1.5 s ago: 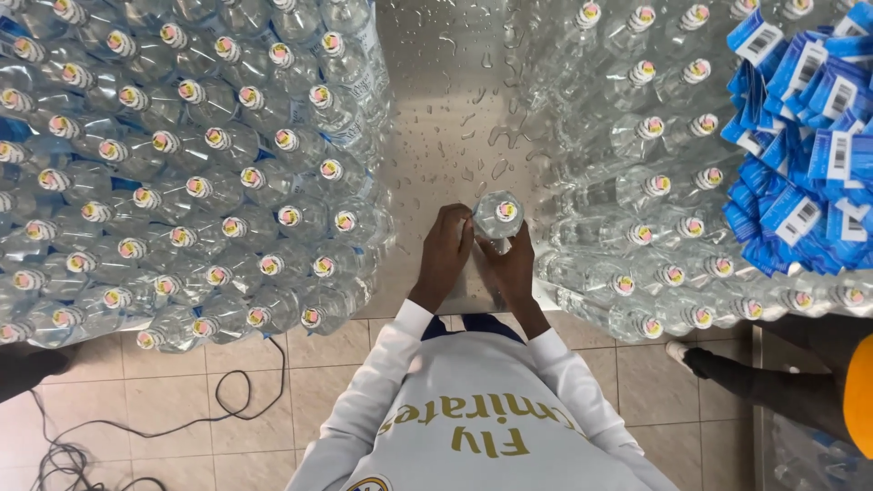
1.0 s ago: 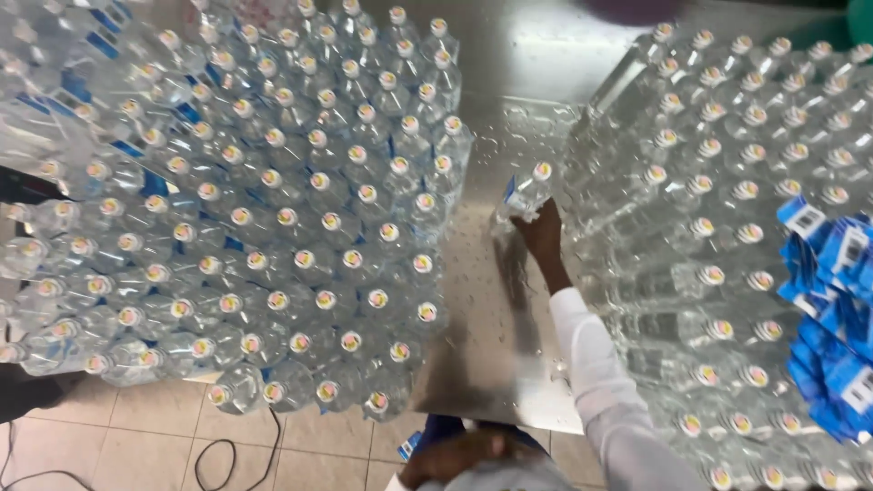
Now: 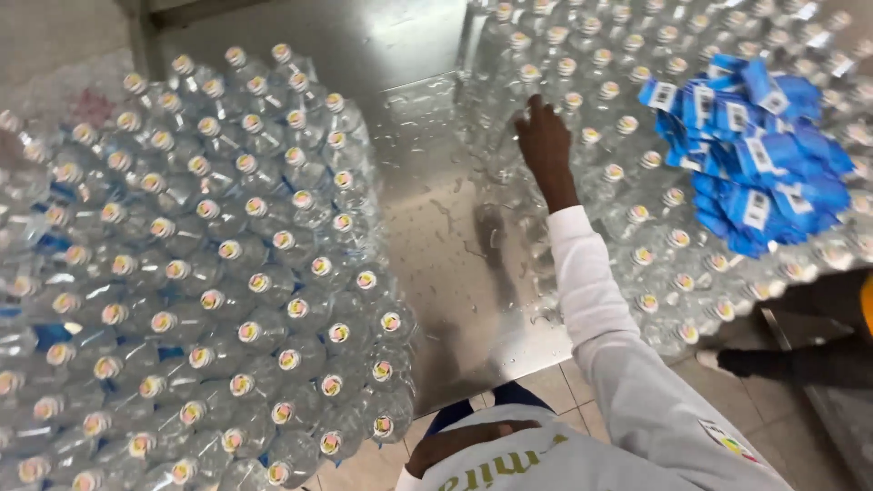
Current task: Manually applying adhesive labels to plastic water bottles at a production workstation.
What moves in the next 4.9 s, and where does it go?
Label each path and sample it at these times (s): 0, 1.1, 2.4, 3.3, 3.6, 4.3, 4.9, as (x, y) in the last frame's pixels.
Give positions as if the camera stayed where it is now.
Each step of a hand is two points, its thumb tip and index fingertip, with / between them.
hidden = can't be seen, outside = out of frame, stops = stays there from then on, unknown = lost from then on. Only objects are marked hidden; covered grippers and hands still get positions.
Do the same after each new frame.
clear capped water bottle: (525, 139) (568, 277) (553, 273) stops
blue and white sleeve label: hidden hidden (616, 292) (562, 337) (575, 324) (562, 302) (555, 271)
left hand: outside/(532, 482) (640, 445)/(671, 414) (599, 310)/(583, 288) (548, 301)/(552, 343) (591, 325)/(564, 293) (543, 281)/(544, 290) (559, 279)/(548, 262)
right hand: (517, 121)/(529, 105) (553, 274)/(545, 256) (641, 281)/(640, 260) (552, 292)/(570, 316) (587, 271)/(595, 294) (580, 300)/(586, 290) (569, 270)/(569, 261)

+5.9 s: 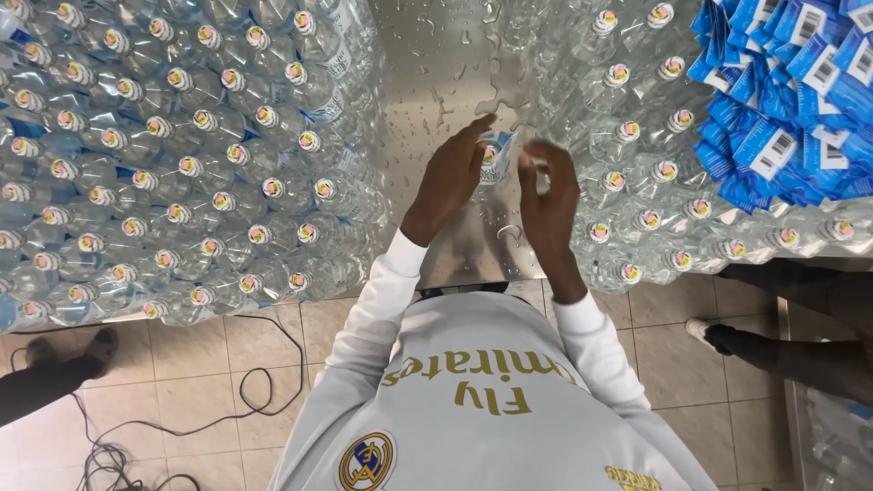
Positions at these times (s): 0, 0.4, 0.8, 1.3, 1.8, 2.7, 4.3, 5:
clear capped water bottle: (490, 164) (486, 162) (487, 163) (486, 157) (488, 161) (485, 164) outside outside
blue and white sleeve label: (494, 155) (485, 160) (485, 154) (484, 149) (485, 156) hidden (405, 6) hidden
left hand: (481, 145)/(493, 116) (473, 172)/(487, 126) (473, 170)/(482, 129) (470, 153)/(475, 129) (466, 164)/(466, 136) (463, 172)/(463, 140) (420, 283)/(430, 261) unknown
right hand: (525, 158)/(524, 145) (514, 160)/(501, 133) (512, 161)/(499, 133) (505, 160)/(504, 129) (509, 156)/(507, 132) (507, 170)/(509, 140) (396, 28)/outside outside

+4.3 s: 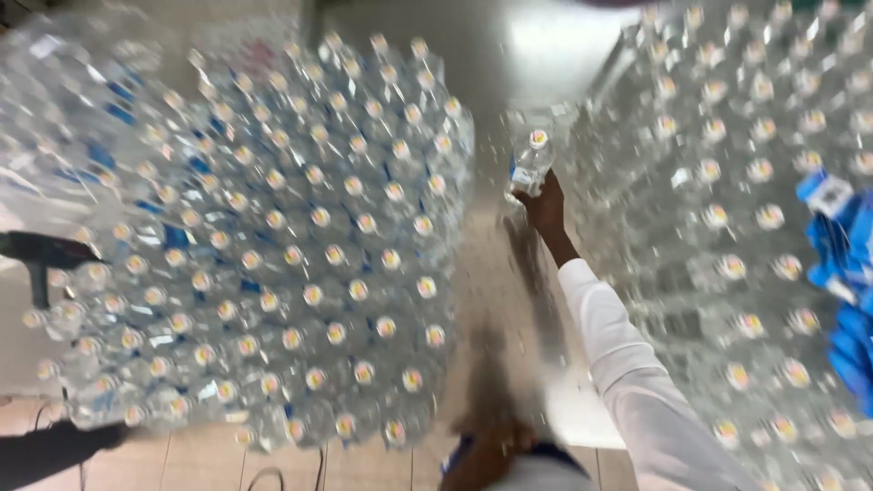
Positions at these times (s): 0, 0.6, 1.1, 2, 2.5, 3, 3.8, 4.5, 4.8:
clear capped water bottle: (529, 166) (472, 97) (471, 105) (471, 105) (471, 105) (471, 105) hidden hidden hidden
blue and white sleeve label: (525, 177) hidden hidden (501, 127) (501, 127) (501, 127) hidden hidden hidden
clear capped water bottle: hidden hidden (641, 173) (564, 339) stops
blue and white sleeve label: hidden hidden hidden hidden outside outside (619, 397) (575, 413) (586, 415)
right hand: (507, 187)/(538, 160) (485, 108)/(496, 80) (624, 146)/(647, 138) (566, 345)/(576, 313) outside outside (638, 391)/(645, 383) (574, 387)/(589, 409) (587, 388)/(599, 409)

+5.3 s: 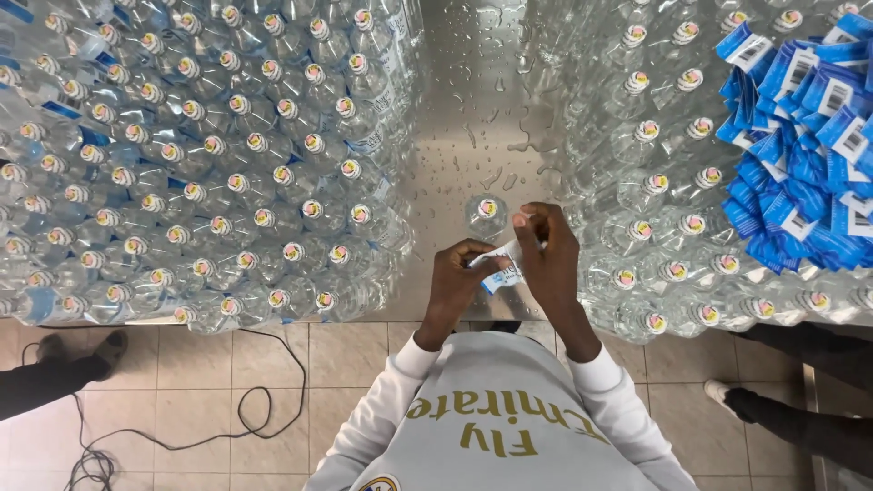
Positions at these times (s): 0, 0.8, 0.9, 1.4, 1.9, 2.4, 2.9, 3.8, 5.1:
blue and white sleeve label: (499, 267) (479, 223) (476, 219) (493, 202) (489, 208) (486, 202) (487, 200) (490, 200) hidden
left hand: (507, 260)/(496, 251) (457, 218)/(449, 218) (454, 213)/(446, 213) (486, 194)/(484, 189) (472, 212)/(487, 186) (472, 217)/(477, 187) (470, 208)/(470, 189) (471, 219)/(467, 194) (459, 227)/(458, 201)
right hand: (520, 218)/(528, 212) (513, 227)/(513, 224) (514, 226)/(512, 223) (499, 236)/(509, 217) (500, 206)/(510, 211) (505, 217)/(504, 211) (507, 218)/(509, 187) (512, 206)/(501, 189) (516, 201)/(496, 194)

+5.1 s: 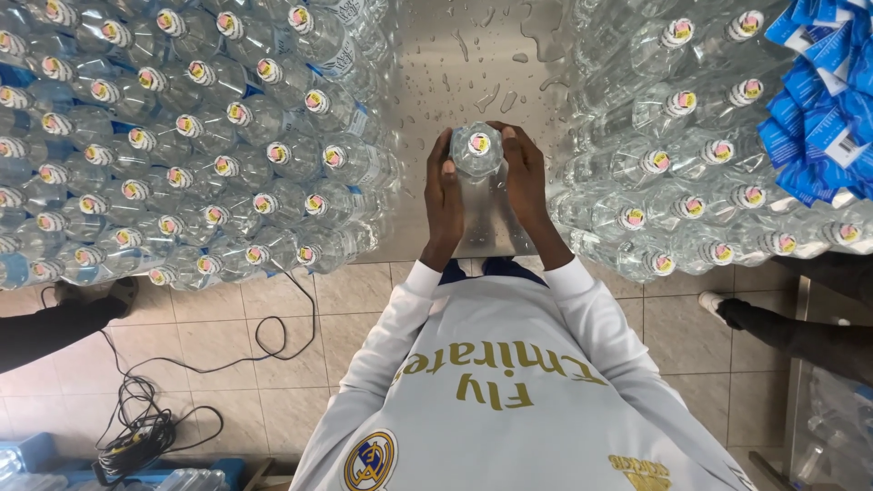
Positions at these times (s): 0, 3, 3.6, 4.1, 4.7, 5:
clear capped water bottle: (477, 151) outside outside outside outside hidden
clear capped water bottle: hidden outside (498, 138) (498, 167) stops
blue and white sleeve label: hidden hidden hidden hidden (677, 191) (540, 208)
left hand: (445, 165)/(444, 132) (455, 271)/(462, 261) (488, 272)/(501, 264) (521, 285)/(532, 272) (553, 242)/(555, 192) (521, 203)/(519, 194)
right hand: (510, 129)/(488, 121) outside (492, 135)/(503, 123) (730, 151)/(754, 121) (715, 197)/(743, 184) (582, 193)/(577, 177)

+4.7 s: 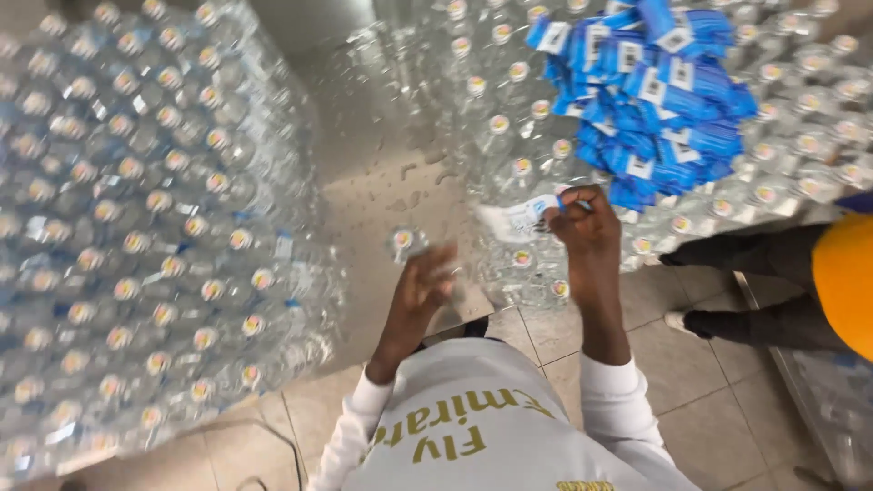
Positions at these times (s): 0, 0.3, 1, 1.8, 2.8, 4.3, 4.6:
blue and white sleeve label: (524, 218) (437, 263) (405, 340) (416, 288) (413, 271) (413, 267) (417, 264)
left hand: (449, 285)/(444, 247) (421, 263)/(420, 258) (396, 279)/(410, 311) (413, 279)/(399, 274) (391, 283)/(388, 253) (395, 259)/(385, 225) (403, 259)/(406, 232)
right hand: (550, 214)/(562, 200) (461, 241)/(455, 230) (385, 327)/(407, 336) (410, 294)/(413, 266) (433, 258)/(433, 258) (429, 252)/(425, 261) (438, 255)/(428, 261)

